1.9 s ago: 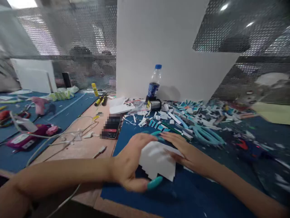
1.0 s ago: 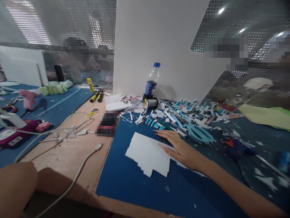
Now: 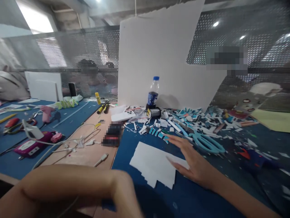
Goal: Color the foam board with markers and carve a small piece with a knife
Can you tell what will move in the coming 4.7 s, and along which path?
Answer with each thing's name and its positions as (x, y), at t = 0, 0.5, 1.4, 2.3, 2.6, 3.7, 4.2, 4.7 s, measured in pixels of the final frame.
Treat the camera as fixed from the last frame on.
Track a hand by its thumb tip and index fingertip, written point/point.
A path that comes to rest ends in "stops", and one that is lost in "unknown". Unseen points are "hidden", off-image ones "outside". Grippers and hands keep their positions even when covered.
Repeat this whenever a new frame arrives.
white stepped foam board: (159, 165) (159, 165) (169, 170) (167, 153) (166, 147) (169, 143) (186, 191) (198, 167)
left hand: outside/(148, 217) (162, 184)/(162, 150) (151, 186)/(160, 149) (148, 150)/(143, 128) (145, 140)/(140, 127) (135, 131)/(135, 129) (148, 153)/(148, 148) (155, 162)/(154, 158)
right hand: (171, 161)/(166, 142) (166, 177)/(158, 152) (167, 181)/(164, 151) (180, 161)/(182, 141) (181, 155)/(185, 142) (208, 128)/(182, 135) (191, 201)/(165, 184) (175, 153)/(177, 162)

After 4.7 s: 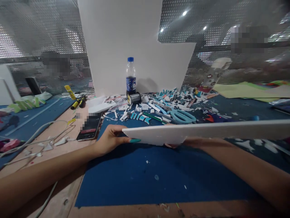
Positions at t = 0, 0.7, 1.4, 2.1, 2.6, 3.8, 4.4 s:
white stepped foam board: (174, 134) (159, 169) (156, 161) stops
teal and white segmented foam strip: (140, 117) (140, 117) (140, 117) (136, 106) (142, 100) (130, 114) (131, 118)
left hand: (134, 141)/(134, 137) (133, 155)/(146, 144) (133, 150)/(145, 139) (129, 143)/(138, 131) (123, 130)/(127, 117) (122, 125)/(121, 130) (123, 126)/(123, 130)
right hand: (154, 128)/(158, 137) (151, 138)/(152, 132) (143, 115)/(143, 115) (139, 102)/(140, 105) (145, 99)/(146, 101) (126, 108)/(128, 109) (174, 116)/(177, 114)

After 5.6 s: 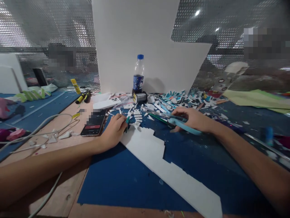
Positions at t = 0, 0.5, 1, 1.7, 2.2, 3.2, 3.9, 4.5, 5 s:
light blue scissors: (178, 123) (166, 125) (163, 126) (162, 127) (161, 127) (177, 122) (174, 125) (182, 122) (182, 122)
teal and white segmented foam strip: (137, 117) (136, 116) (136, 117) (135, 118) (134, 118) (134, 119) (134, 118) (139, 128) (147, 132)
left hand: (125, 121)/(126, 127) (126, 120)/(125, 127) (126, 121)/(126, 126) (128, 120)/(128, 127) (127, 120)/(126, 127) (123, 122)/(130, 114) (129, 123)/(125, 127) (140, 120)/(134, 131) (138, 125)/(140, 135)
right hand: (170, 127)/(172, 120) (168, 125)/(167, 125) (166, 125)/(165, 125) (165, 126)/(163, 127) (165, 128)/(164, 129) (178, 120)/(183, 122) (168, 114)/(169, 123) (151, 122)/(143, 130) (157, 115)/(150, 115)

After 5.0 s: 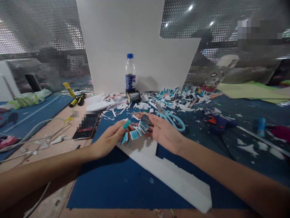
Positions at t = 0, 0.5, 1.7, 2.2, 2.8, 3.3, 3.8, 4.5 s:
white stepped foam board: (154, 162) (154, 162) (156, 161) (154, 170) (150, 162) (144, 167) stops
teal and white segmented foam strip: (136, 131) (139, 125) (121, 121) stops
thin green pencil: (151, 118) (151, 118) (151, 118) (151, 118) (151, 118) (151, 118) (164, 111) (165, 109)
left hand: (127, 125)/(130, 134) (128, 129)/(129, 126) (134, 152)/(136, 128) (131, 169)/(142, 133) (131, 144)/(142, 136) (132, 158)/(145, 144) (132, 152)/(144, 143) (132, 155)/(144, 140)
right hand: (147, 114)/(140, 113) (163, 100)/(153, 99) (153, 127)/(153, 112) unknown

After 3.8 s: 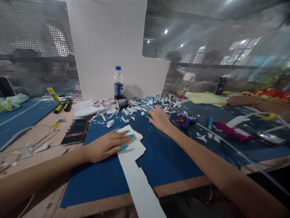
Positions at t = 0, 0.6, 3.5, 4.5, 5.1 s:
yellow marker: hidden hidden hidden (170, 86) (154, 98)
orange marker: hidden hidden hidden (173, 89) (158, 98)
peach pink marker: hidden hidden hidden (177, 68) (151, 88)
thin green pencil: (147, 113) (147, 112) (152, 116) stops
left hand: (122, 148)/(132, 140) (122, 151)/(132, 137) (126, 155)/(137, 140) (120, 154)/(132, 140) (118, 147)/(129, 138)
right hand: (147, 117)/(147, 113) (150, 113)/(147, 110) (172, 94)/(173, 92) (169, 88)/(170, 88) (155, 101)/(156, 100)

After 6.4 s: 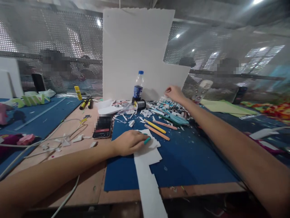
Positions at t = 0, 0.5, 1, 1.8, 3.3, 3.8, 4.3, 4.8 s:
white stepped foam board: (145, 163) (145, 163) (145, 163) (145, 163) (148, 159) (149, 172) (151, 164) (151, 164)
yellow marker: (155, 127) (155, 127) (157, 124) (160, 131) (168, 123) (160, 127) (152, 123) (154, 124)
clear marker cap: (146, 121) (146, 121) (148, 121) (148, 119) (147, 145) (151, 159) (147, 151) hidden
left hand: (146, 143)/(149, 140) (145, 144)/(151, 138) (145, 149)/(151, 137) (141, 133)/(141, 117) (149, 168)/(154, 146) (153, 178)/(158, 162) (151, 162)/(148, 154) (152, 173)/(151, 164)
right hand: (162, 96)/(163, 92) (155, 121)/(156, 120) (155, 125)/(157, 120) (157, 125)/(150, 124) (163, 116)/(159, 123) (147, 122)/(152, 127) (142, 119)/(148, 127) (143, 119)/(150, 127)

